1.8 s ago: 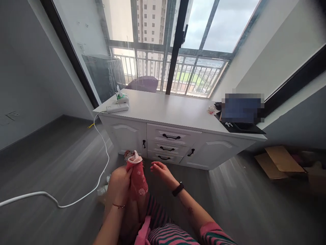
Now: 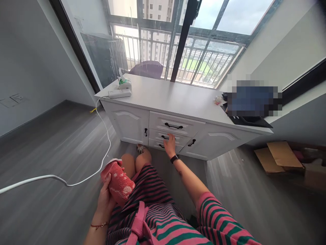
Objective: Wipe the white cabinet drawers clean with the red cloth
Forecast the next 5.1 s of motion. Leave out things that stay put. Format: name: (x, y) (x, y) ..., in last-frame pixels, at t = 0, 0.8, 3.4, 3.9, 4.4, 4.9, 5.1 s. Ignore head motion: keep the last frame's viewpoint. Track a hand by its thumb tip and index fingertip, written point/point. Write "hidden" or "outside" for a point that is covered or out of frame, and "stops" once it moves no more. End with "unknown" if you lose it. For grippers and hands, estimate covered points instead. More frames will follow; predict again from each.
red patterned cloth: (118, 182) (152, 167) (167, 127) (161, 124) (153, 121) (140, 115) (122, 135)
white drawer with black handle: (174, 125) (174, 139) (172, 151) (172, 151) (172, 150) stops
left hand: (113, 174)/(117, 167) (153, 169)/(153, 164) (160, 131)/(166, 131) unknown
right hand: (166, 140)/(167, 134) (168, 144)/(166, 142) (168, 156)/(165, 152) (168, 157)/(165, 152) (168, 157)/(166, 151) (188, 155)/(186, 150) (198, 152)/(197, 146)

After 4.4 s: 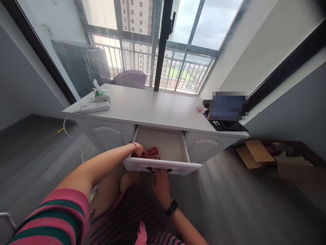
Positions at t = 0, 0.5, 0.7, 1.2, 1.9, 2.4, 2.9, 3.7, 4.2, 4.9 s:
red patterned cloth: (136, 138) (118, 136) (94, 164) (122, 165) (186, 171) (174, 178) (142, 174) (169, 170) (139, 161) (123, 186)
white drawer with black handle: (160, 167) (160, 169) (159, 168) (158, 168) (159, 167) (158, 165) (157, 165) (156, 164) (157, 161) (159, 139)
right hand: (155, 177)/(153, 170) (176, 175)/(174, 168) (186, 169)/(185, 162) (186, 166)/(184, 160) (195, 160)/(186, 159) (187, 161)/(185, 161) (187, 158)/(187, 158) (187, 158)/(187, 158) (169, 160)/(170, 153) (168, 137)/(172, 128)

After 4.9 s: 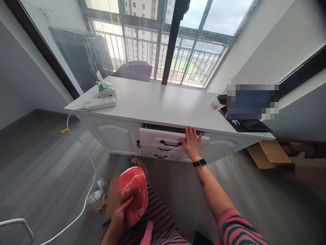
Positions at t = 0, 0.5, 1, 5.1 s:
red patterned cloth: (134, 193) (138, 192) (133, 203) (162, 179)
white drawer with black handle: (165, 150) (165, 150) (165, 150) (168, 163)
left hand: (132, 196)/(130, 191) (137, 196)/(135, 190) (133, 206)/(129, 199) (162, 180)/(162, 173)
right hand: (182, 138)/(186, 128) (181, 132)/(186, 123) (230, 127)/(233, 124) (165, 170)/(164, 168)

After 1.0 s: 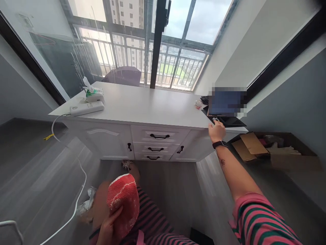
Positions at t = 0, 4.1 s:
red patterned cloth: (124, 203) (152, 177)
white drawer with black handle: (156, 149) (159, 163)
left hand: (123, 205)/(119, 200) (153, 179)/(152, 172)
right hand: (210, 124)/(213, 121) (157, 170)/(155, 169)

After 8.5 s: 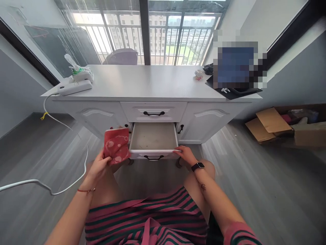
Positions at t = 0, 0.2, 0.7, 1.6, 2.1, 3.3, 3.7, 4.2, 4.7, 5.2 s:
red patterned cloth: hidden (110, 169) (141, 156) (141, 158) (141, 159) (155, 155) (134, 156) (136, 166) (137, 172) (131, 161)
white drawer with black handle: (153, 154) (153, 154) (154, 154) (154, 152) (154, 153) (153, 150) (154, 150) (153, 149) (153, 131) (152, 127)
right hand: (174, 150)/(174, 150) (174, 150)/(174, 149) (182, 140)/(178, 145) (182, 140)/(178, 145) (178, 143)/(176, 147) (172, 147)/(172, 149) (160, 157)/(158, 155) (156, 157)/(152, 156) (156, 139)/(153, 138) (152, 136)/(154, 129)

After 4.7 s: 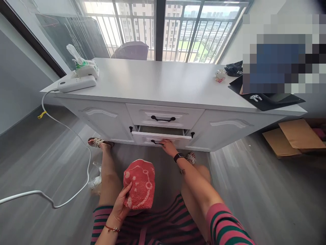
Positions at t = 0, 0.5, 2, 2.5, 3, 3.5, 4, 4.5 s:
red patterned cloth: (140, 184) (133, 173) (132, 226) (128, 213) (127, 214) (134, 208) (135, 207) (143, 148)
white drawer with black handle: (164, 116) (164, 116) (164, 116) (164, 116) (161, 116) (161, 124) (161, 135) (163, 142)
white drawer with black handle: (160, 139) (160, 133) (149, 155) (149, 155) (149, 155) (149, 155) (149, 155) hidden
left hand: (133, 185)/(134, 176) (129, 178)/(130, 168) (130, 226)/(131, 212) (125, 205)/(123, 192) (118, 203)/(130, 187) (104, 140)/(112, 136) (116, 161)/(121, 156) (153, 158)/(147, 146)
right hand: (162, 145)/(158, 144) (158, 142)/(160, 134) (141, 223)/(140, 217) (150, 201)/(152, 198) (165, 125)/(163, 121) (160, 137)/(159, 128) (157, 148)/(156, 142) (158, 153)/(155, 152)

